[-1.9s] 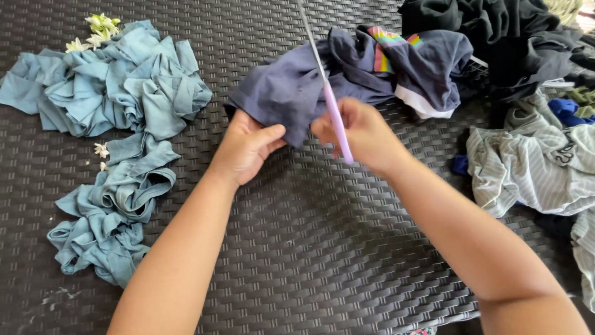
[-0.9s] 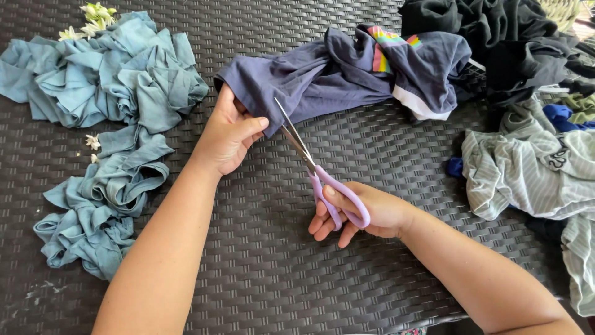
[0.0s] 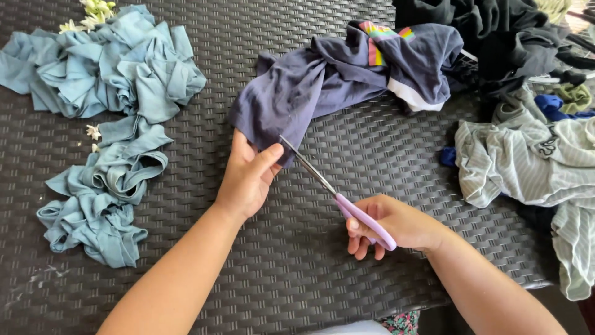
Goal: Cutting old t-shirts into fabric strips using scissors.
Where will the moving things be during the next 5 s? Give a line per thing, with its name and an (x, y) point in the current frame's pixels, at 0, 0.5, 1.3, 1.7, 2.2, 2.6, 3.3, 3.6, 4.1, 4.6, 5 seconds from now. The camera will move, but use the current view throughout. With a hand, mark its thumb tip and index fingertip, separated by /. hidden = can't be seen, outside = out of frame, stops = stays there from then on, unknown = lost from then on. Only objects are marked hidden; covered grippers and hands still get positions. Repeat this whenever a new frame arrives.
scissors with lilac handles: (332, 192) (331, 199) (329, 195) (331, 196) (330, 195) (330, 195) (331, 190) (330, 191) (328, 194) (329, 197) (357, 137)
left hand: (286, 148)/(264, 113) (273, 157)/(244, 94) (279, 156)/(236, 103) (287, 163)/(271, 115) (287, 163)/(261, 103) (287, 164)/(259, 100) (285, 155)/(266, 106) (296, 159)/(261, 102) (292, 158)/(252, 95) (291, 159)/(242, 90) (278, 150)/(259, 102)
right hand: (346, 222)/(354, 237) (345, 233)/(353, 244) (341, 231)/(348, 239) (343, 230)/(350, 239) (343, 229)/(353, 239) (342, 230)/(354, 241) (347, 219)/(346, 236) (346, 220)/(346, 238) (340, 225)/(347, 239) (341, 230)/(347, 243) (349, 187)/(356, 179)

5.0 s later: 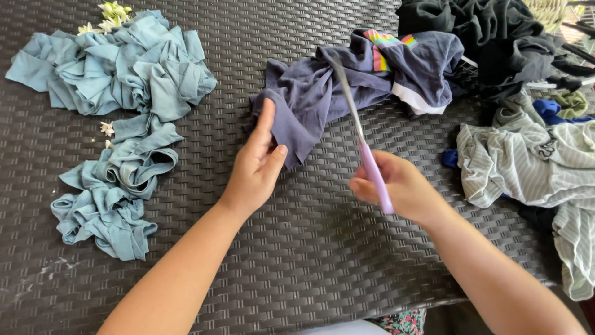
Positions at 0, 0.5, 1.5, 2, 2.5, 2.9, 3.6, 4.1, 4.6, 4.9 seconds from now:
scissors with lilac handles: (361, 137) (338, 109) (332, 154) (330, 182) (327, 186) (321, 177) (320, 177) (323, 177) stops
left hand: (284, 147)/(267, 100) (311, 178)/(301, 122) (269, 130)/(281, 126) (270, 138)/(255, 94) (271, 147)/(247, 90) (294, 163)/(276, 104) (292, 135)/(277, 109) (290, 145)/(272, 101) (302, 162)/(283, 106) (302, 163)/(284, 106)
right hand: (352, 184)/(359, 178) (313, 164)/(325, 153) (341, 192)/(339, 195) (345, 209)/(350, 224) (344, 211)/(348, 228) (332, 208)/(337, 221) (332, 209)/(338, 220) (333, 207)/(342, 220) (337, 206)/(341, 220) (339, 205)/(341, 220)

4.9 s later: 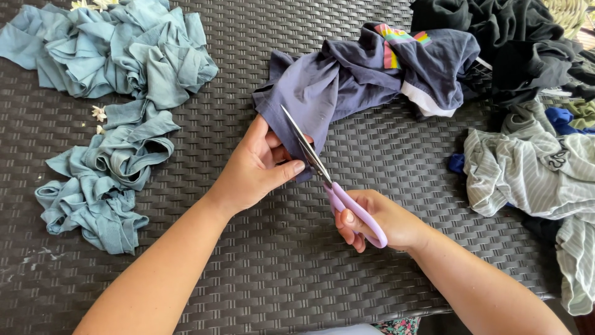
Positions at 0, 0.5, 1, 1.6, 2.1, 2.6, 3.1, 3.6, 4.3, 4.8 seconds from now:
scissors with lilac handles: (327, 181) (322, 183) (326, 181) (325, 181) (322, 181) (325, 179) (325, 179) (325, 177) (320, 182) (311, 192)
left hand: (303, 165)/(288, 102) (274, 124)/(278, 107) (302, 146)/(285, 121) (306, 163)/(282, 105) (283, 129)/(270, 96) (297, 144)/(278, 122) (311, 158)/(293, 129) (297, 145)/(289, 119) (271, 114)/(281, 124) (266, 119)/(273, 122)
right hand: (341, 212)/(341, 226) (332, 218)/(347, 228) (335, 216)/(345, 226) (333, 215)/(343, 227) (330, 217)/(342, 226) (332, 216)/(342, 226) (330, 215)/(342, 226) (331, 213)/(341, 223) (328, 217)/(343, 227) (323, 229)/(342, 235)

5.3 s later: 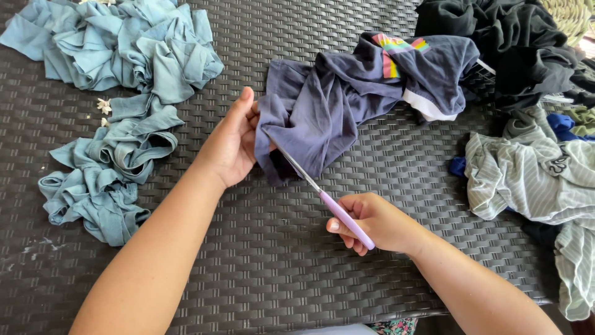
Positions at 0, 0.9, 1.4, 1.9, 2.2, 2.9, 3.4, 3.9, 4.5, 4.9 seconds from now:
scissors with lilac handles: (317, 189) (330, 180) (358, 169) (301, 42) (398, 21) (399, 64) (361, 102) (326, 141) (311, 167) (309, 165)
navy t-shirt with rainbow print: (359, 88) (344, 66) (323, 87) (341, 99) (328, 89) (332, 117) (327, 113) (336, 105) stops
left hand: (246, 92)/(270, 107) (232, 34)/(278, 46) (197, 68)/(236, 71) (274, 124)/(293, 135) (213, 97)/(241, 119) (264, 102)/(262, 103) (279, 117)/(260, 127) (251, 103)/(262, 110) (255, 84)/(246, 52) (258, 90)/(239, 57)
right hand: (327, 224)/(343, 232) (338, 218)/(351, 224) (369, 205)/(387, 195) (291, 93)/(312, 85) (355, 57)/(369, 51) (361, 116)/(376, 113) (346, 136)/(367, 124) (331, 175)/(323, 185) (324, 192)/(322, 213) (321, 190)/(318, 212)

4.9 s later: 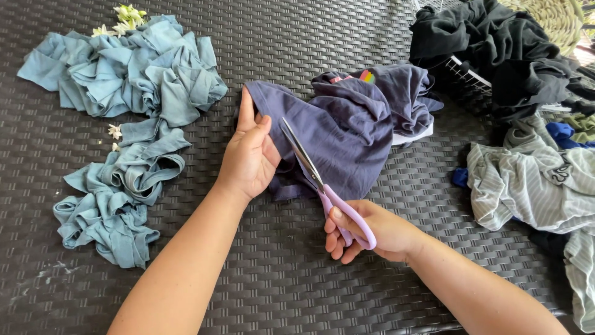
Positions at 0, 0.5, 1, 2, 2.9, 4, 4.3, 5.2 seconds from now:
left hand: (267, 116)/(248, 86) (285, 127)/(258, 95) (288, 130)/(265, 96) (260, 121)/(273, 107) (303, 164)/(307, 128) (301, 147)/(293, 115) (299, 147)/(291, 120) (311, 171)/(312, 143)
right hand: (333, 209)/(330, 231) (328, 210)/(331, 230) (330, 209)/(335, 228) (330, 222)/(339, 231) (334, 219)/(343, 229) stops

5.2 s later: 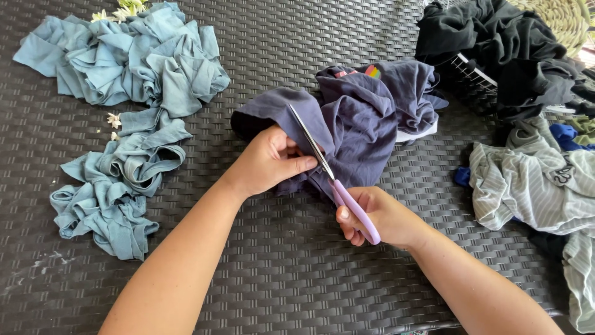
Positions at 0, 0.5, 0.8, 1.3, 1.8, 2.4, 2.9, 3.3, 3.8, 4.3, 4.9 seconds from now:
scissors with lilac handles: (330, 174) (332, 170) (333, 171) (335, 174) (333, 171) (336, 173) (335, 171) (335, 171) (328, 178) (329, 183) (324, 196)
navy t-shirt with rainbow print: (351, 119) (352, 120) (353, 119) (354, 118) (353, 118) (354, 119) (353, 118) (352, 119) (351, 126) (355, 131) (349, 129)
left hand: (313, 165)/(316, 136) (297, 119)/(293, 108) (306, 132)/(302, 112) (310, 151)/(308, 134) (299, 125)/(292, 112) (312, 145)/(304, 124) (314, 160)/(311, 139) (269, 111)/(283, 121) (307, 152)/(292, 141) (245, 138)/(259, 144) (270, 154)/(272, 138)
right hand: (337, 211)/(341, 220) (339, 204)/(345, 216) (340, 206)/(346, 217) (341, 208)/(348, 219) (342, 204)/(346, 216) (346, 205)/(346, 218) (343, 204)/(347, 217) (343, 207)/(350, 216) (339, 211)/(342, 223) (343, 218)/(346, 227) (341, 228)/(346, 239)

